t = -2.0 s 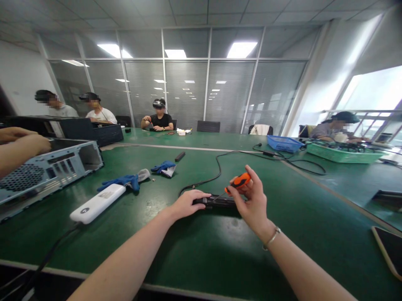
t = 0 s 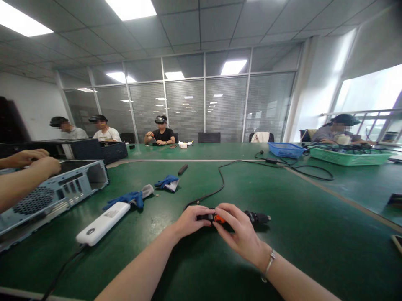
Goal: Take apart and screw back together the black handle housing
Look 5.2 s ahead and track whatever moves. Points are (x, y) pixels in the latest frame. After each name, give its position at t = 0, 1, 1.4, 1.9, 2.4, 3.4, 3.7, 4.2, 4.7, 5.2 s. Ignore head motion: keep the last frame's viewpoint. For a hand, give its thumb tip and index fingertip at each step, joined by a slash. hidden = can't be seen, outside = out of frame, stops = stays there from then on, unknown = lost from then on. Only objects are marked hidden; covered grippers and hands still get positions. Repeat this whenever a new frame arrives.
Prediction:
orange and black hand screwdriver: (218, 218) (230, 208) (237, 201) (230, 199) (228, 201) (206, 210) (207, 209) (205, 210) (206, 214) (206, 213)
black corded electric screwdriver: (231, 218) (235, 221) (237, 225) (235, 226) (237, 226) (240, 224) stops
black handle housing cover: (210, 217) (219, 219) (226, 222) (226, 223) (223, 223) (242, 222) stops
left hand: (213, 226)/(218, 215) (216, 234)/(218, 214) (218, 237)/(222, 215) (219, 236)/(222, 217) (219, 237)/(221, 215) (216, 233)/(217, 226) (216, 232)/(219, 225) (214, 231)/(215, 225) stops
right hand: (221, 223)/(214, 208) (229, 216)/(233, 195) (234, 205)/(243, 185) (231, 205)/(233, 186) (229, 208)/(230, 189) (209, 217)/(201, 202) (210, 216)/(203, 199) (209, 217)/(198, 202) (208, 220)/(200, 204) (210, 220)/(202, 206)

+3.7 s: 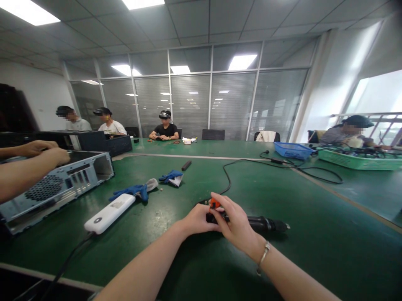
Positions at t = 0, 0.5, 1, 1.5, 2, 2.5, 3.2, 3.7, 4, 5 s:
orange and black hand screwdriver: (214, 205) (211, 206) (212, 210) (213, 210) (211, 212) (210, 215) (228, 249) (234, 243) stops
black corded electric screwdriver: (247, 222) (244, 223) (244, 223) (245, 223) (243, 222) (243, 221) (243, 221) (240, 221) (243, 220) (313, 203)
black handle housing cover: (251, 220) (247, 220) (247, 220) (247, 220) (245, 220) (245, 220) (233, 217) (228, 217) (236, 217) (304, 197)
left hand: (221, 229)/(224, 221) (218, 227)/(219, 222) (218, 226)/(220, 220) (218, 227)/(219, 222) (216, 225)/(219, 220) (217, 223)/(222, 216) (219, 229)/(225, 211) (222, 232)/(225, 210) (223, 233)/(226, 210) (222, 230)/(223, 222)
right hand: (216, 212)/(210, 195) (215, 213)/(205, 198) (213, 216)/(207, 200) (216, 216)/(209, 201) (216, 219)/(207, 204) (212, 218)/(203, 204) (226, 258)/(206, 241) (237, 227)/(230, 223) (255, 228)/(249, 214) (316, 207)/(322, 213)

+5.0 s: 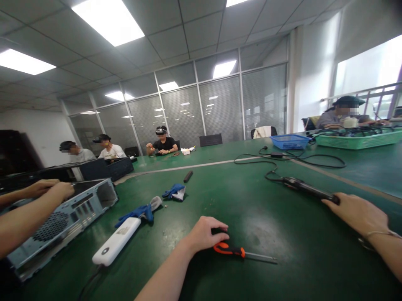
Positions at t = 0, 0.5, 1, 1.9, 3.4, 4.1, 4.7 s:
black corded electric screwdriver: (320, 194) (347, 194) (346, 194) (333, 193) hidden (245, 214) (244, 219)
black handle housing cover: (310, 189) (335, 188) (334, 188) (309, 183) (238, 226) (241, 227) (236, 214)
left hand: (230, 240)/(231, 231) (227, 229)/(230, 228) (228, 228)/(230, 227) (227, 227)/(231, 227) (224, 236)/(224, 223) (224, 234)/(227, 219) (223, 226)/(220, 211)
right hand: (323, 197)/(332, 203) (350, 201)/(366, 207) (344, 194)/(356, 200) (328, 193)/(333, 191) unknown

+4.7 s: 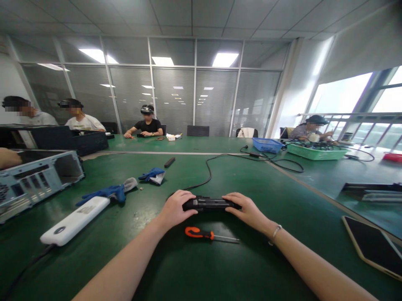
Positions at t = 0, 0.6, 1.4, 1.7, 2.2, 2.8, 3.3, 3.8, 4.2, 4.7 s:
left hand: (196, 212)/(196, 198) (190, 208)/(193, 196) (190, 203)/(194, 195) (193, 212)/(195, 197) (189, 218)/(193, 194) (190, 217)/(193, 191) (190, 217)/(192, 190) (191, 213)/(194, 198) (192, 217)/(193, 202) (193, 218)/(192, 205)
right hand: (228, 208)/(222, 198) (227, 206)/(222, 196) (225, 205)/(220, 199) (228, 206)/(222, 199) (228, 206)/(223, 200) (228, 204)/(223, 198) (227, 207)/(222, 200) (227, 206)/(222, 200) (225, 209)/(221, 202) (216, 217)/(215, 207)

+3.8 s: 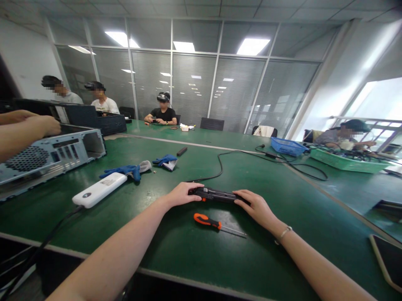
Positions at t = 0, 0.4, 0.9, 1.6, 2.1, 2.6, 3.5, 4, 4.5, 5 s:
orange and black hand screwdriver: (217, 225) (217, 225) (217, 225) (230, 188) (219, 193) (218, 193) (221, 188) (222, 190) (222, 191) (232, 184)
black handle housing cover: (217, 194) (217, 194) (217, 198) (213, 196) (209, 195) (209, 197) (213, 200) (213, 200) (214, 200) (218, 201)
left hand: (201, 200)/(205, 187) (201, 204)/(203, 191) (202, 205)/(202, 193) (203, 204)/(203, 193) (203, 205)/(203, 193) (203, 205)/(203, 193) (206, 209)/(205, 196) (206, 209)/(205, 196) (206, 209)/(205, 196) (205, 209)/(208, 195)
right hand: (237, 200)/(232, 194) (235, 203)/(231, 195) (226, 208)/(225, 199) (225, 193)/(241, 173) (217, 198)/(217, 181) (216, 197)/(216, 180) (221, 196)/(222, 178) (221, 197)/(226, 178) (222, 196)/(224, 178) (233, 189)/(246, 170)

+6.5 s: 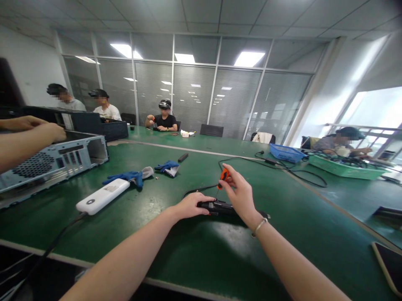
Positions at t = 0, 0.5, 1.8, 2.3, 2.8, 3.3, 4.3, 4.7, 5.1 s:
orange and black hand screwdriver: (222, 181) (226, 178) (225, 181) (223, 181) (225, 183) (204, 189) stops
black handle housing cover: (222, 207) (222, 207) (220, 206) (218, 204) (217, 204) (213, 203) (234, 207) stops
left hand: (210, 214)/(216, 200) (211, 215)/(216, 201) (210, 215)/(216, 201) (209, 213)/(212, 198) (209, 215)/(212, 202) (208, 212)/(205, 208) stops
right hand: (223, 182)/(224, 166) (223, 179)/(232, 162) (221, 183)/(230, 168) (221, 185)/(227, 168) (222, 188)/(231, 172) (206, 196)/(205, 181) (203, 195)/(201, 180) stops

